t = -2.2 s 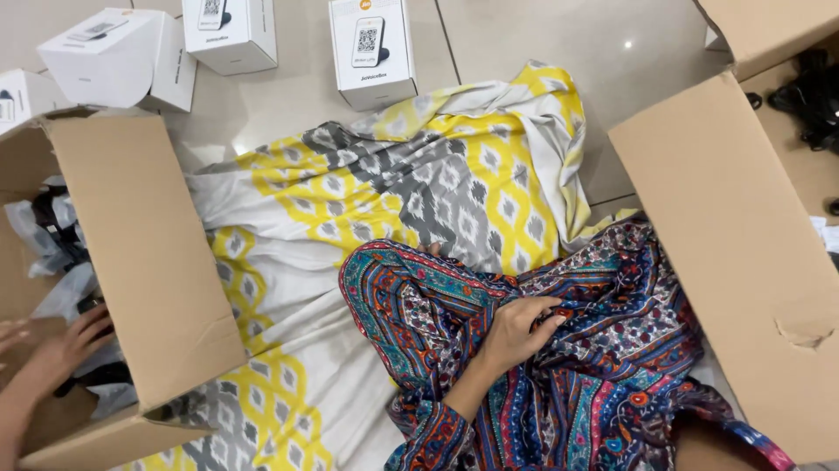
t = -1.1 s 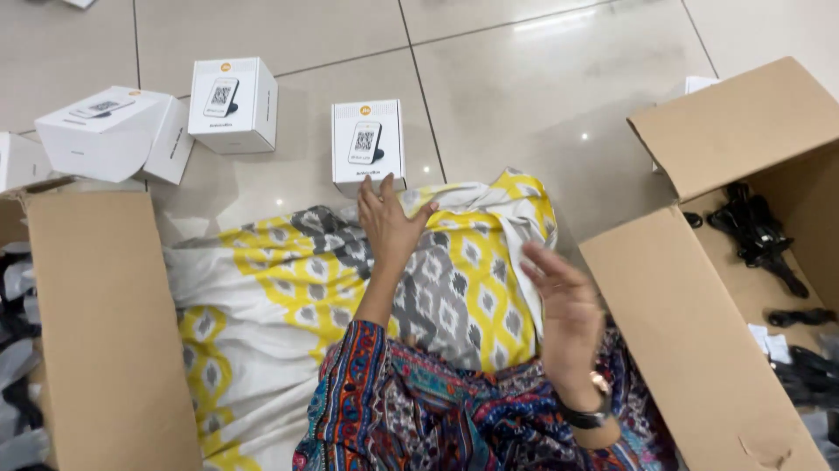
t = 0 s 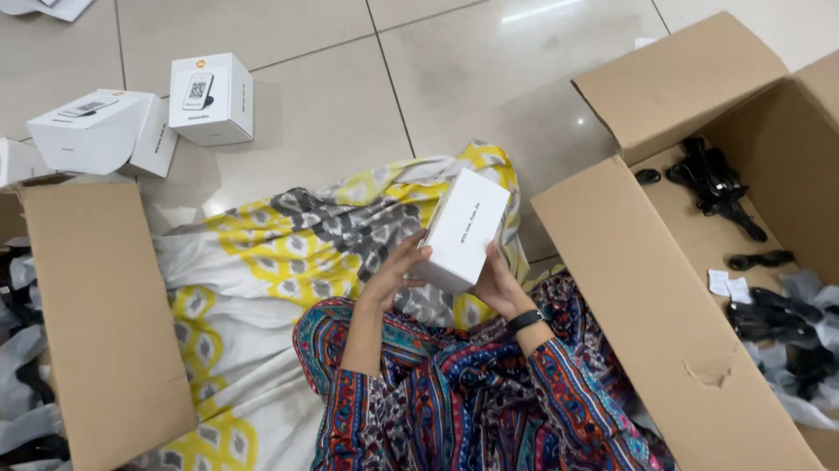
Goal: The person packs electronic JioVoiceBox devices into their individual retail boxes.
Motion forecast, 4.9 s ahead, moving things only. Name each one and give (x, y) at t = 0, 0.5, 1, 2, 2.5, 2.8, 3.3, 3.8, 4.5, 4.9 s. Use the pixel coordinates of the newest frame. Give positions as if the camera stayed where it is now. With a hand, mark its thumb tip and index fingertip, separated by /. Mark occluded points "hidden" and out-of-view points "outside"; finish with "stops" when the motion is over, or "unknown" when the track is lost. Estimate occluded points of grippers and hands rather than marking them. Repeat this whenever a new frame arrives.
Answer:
white JioVoiceBox retail box: (461, 229) (465, 230) (460, 225) (448, 201) (427, 215) (424, 216) (441, 211) (445, 222) (447, 222) (452, 223)
left hand: (425, 250)/(419, 232) (467, 288)/(413, 231) (447, 270)/(439, 264) (446, 268)/(431, 216) (450, 286)/(449, 219) (453, 291)/(438, 227) (447, 243)/(461, 227) (465, 242)/(469, 239) (433, 190)/(422, 159) (448, 232)/(439, 201)
right hand: (496, 240)/(462, 236) (490, 230)/(463, 245) (499, 227)/(459, 241) (497, 201)/(459, 203) (483, 229)/(466, 233) (477, 237)/(467, 236) (488, 260)/(476, 248) (444, 269)/(447, 252) (439, 265)/(444, 232) (445, 262)/(452, 255)

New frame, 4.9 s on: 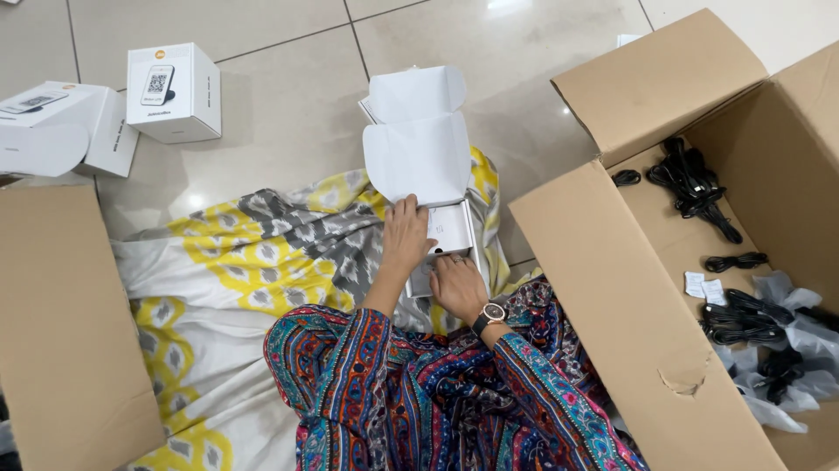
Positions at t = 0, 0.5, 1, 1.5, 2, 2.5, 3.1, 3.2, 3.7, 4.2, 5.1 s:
white JioVoiceBox retail box: (438, 233) (437, 231) (430, 226) (436, 218) stops
coiled black cable: (734, 262) (734, 262) (734, 262) (734, 262) (734, 262) (734, 262) (752, 240) (740, 242) (710, 236) (662, 226) (441, 210)
power adapter in translucent wrap: hidden hidden hidden (787, 271) (787, 271) (787, 271) (789, 270) (777, 270) (758, 248) (698, 183) (379, 209)
left hand: (434, 241)/(424, 209) (436, 255)/(425, 212) (432, 256)/(431, 247) (459, 270)/(439, 261) (712, 306)/(708, 299) (712, 254)/(721, 244) (739, 257)/(755, 250) (723, 260)/(737, 251) (708, 259)/(712, 233) (670, 229)/(656, 199) (387, 226)/(384, 221)
right hand: (431, 273)/(438, 265) (429, 272)/(435, 274) (429, 277)/(437, 280) (554, 292)/(546, 277) (757, 315)/(761, 308) (709, 304)/(722, 294) (699, 309)/(713, 299) (700, 309)/(713, 300) (702, 311)/(715, 306) (751, 260)/(742, 247) (450, 217)/(447, 198)

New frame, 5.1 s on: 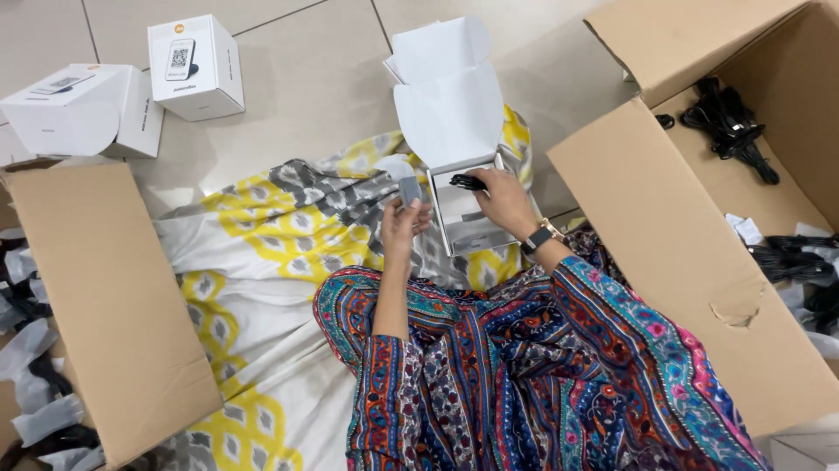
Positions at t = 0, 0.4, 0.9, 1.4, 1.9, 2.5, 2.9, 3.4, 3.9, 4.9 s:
coiled black cable: (469, 183) hidden hidden hidden hidden (479, 203) (478, 201) (479, 199) (477, 202) (459, 201)
power adapter in translucent wrap: (406, 184) (435, 200) (453, 204) (454, 210) (454, 210) (471, 202) (472, 197) (471, 195) (471, 193) (462, 193)
left hand: (414, 203)/(410, 198) (445, 216)/(431, 209) (461, 229)/(437, 210) (454, 236)/(450, 195) (450, 236)/(442, 192) (466, 219)/(461, 190) (454, 211)/(457, 185) (457, 210)/(461, 186) (458, 211)/(457, 182) (425, 173)/(403, 159)
right hand: (478, 190)/(474, 171) (460, 205)/(443, 182) (452, 206)/(450, 185) (453, 224)/(456, 169) (455, 225)/(453, 166) (486, 215)/(485, 198) (485, 215)/(489, 210) (484, 217)/(489, 213) (486, 216)/(488, 216) (482, 212)/(488, 182)

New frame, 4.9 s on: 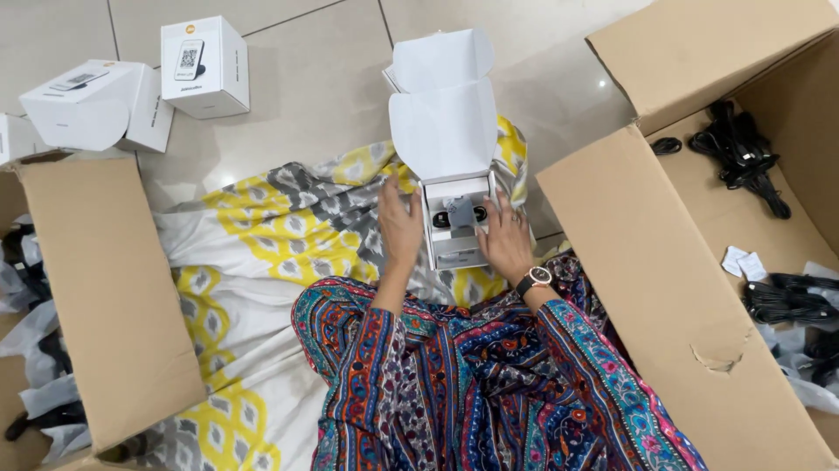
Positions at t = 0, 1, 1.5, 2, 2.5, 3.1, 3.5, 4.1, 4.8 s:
white JioVoiceBox retail box: (456, 209) (451, 215) (458, 208) (459, 209) (464, 206) (462, 205) (467, 218) (459, 220) (467, 225)
left hand: (421, 188)/(399, 172) (451, 222)/(446, 220) (454, 203)/(446, 205) (455, 238)/(430, 196) (451, 232)/(423, 189) (417, 166)/(418, 168) (428, 240)/(420, 226) (424, 242)/(420, 232) (433, 250)/(419, 221)
right hand: (479, 230)/(487, 199) (468, 241)/(486, 205) (464, 253)/(464, 204) (477, 232)/(469, 199) (476, 226)/(472, 195) (477, 226)/(470, 196) (489, 245)/(508, 232) (496, 229)/(494, 224) (492, 235)/(497, 222)

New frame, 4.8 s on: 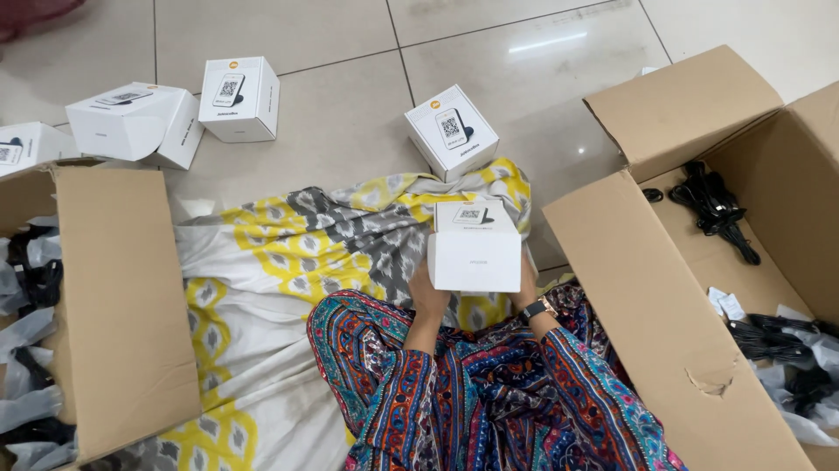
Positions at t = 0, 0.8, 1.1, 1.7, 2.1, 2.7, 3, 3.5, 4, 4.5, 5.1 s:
white JioVoiceBox retail box: (476, 249) (470, 253) (471, 258) (467, 248) (467, 248) (464, 206) (459, 205) (460, 195) (462, 208) (451, 231) (558, 275)
left hand: (446, 266)/(434, 239) (466, 261)/(439, 235) (460, 265)/(441, 265) (448, 264)/(433, 267) (450, 259)/(434, 261) (448, 186)/(421, 179) (425, 196)/(423, 168) (428, 202)/(426, 168) (443, 205)/(426, 179) (432, 247)/(415, 227) (562, 319)/(528, 273)
right hand: (496, 261)/(501, 250) (478, 258)/(498, 244) (489, 263)/(497, 262) (490, 266)/(502, 257) (483, 269)/(511, 253) (494, 217)/(507, 184) (493, 209)/(506, 181) (490, 219)/(507, 185) (478, 218)/(497, 197) (491, 236)/(489, 233) (611, 341)/(628, 302)

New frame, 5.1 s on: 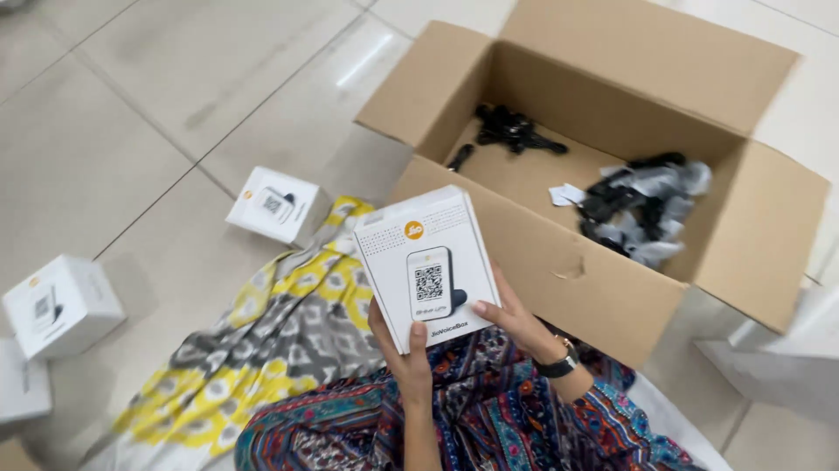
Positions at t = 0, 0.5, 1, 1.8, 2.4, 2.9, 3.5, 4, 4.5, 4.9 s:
white JioVoiceBox retail box: (427, 270) outside outside outside outside outside outside outside outside outside
stack of white JioVoiceBox boxes: (787, 364) (787, 364) (787, 364) (751, 343) (755, 322) (766, 333) (815, 328) outside outside outside
left hand: (418, 320)/(380, 295) (836, 347)/(784, 248) outside (679, 356)/(683, 316) (669, 328)/(668, 311) (676, 342)/(687, 319) (717, 343)/(735, 295) (807, 352)/(825, 299) (830, 350)/(829, 291) (755, 405)/(746, 374)
right hand: (477, 304)/(481, 258) outside outside (704, 373)/(736, 367) (707, 371)/(712, 363) (694, 382)/(723, 377) (660, 399)/(744, 427) (656, 391)/(745, 417) (659, 390)/(747, 413) (663, 395)/(749, 419)

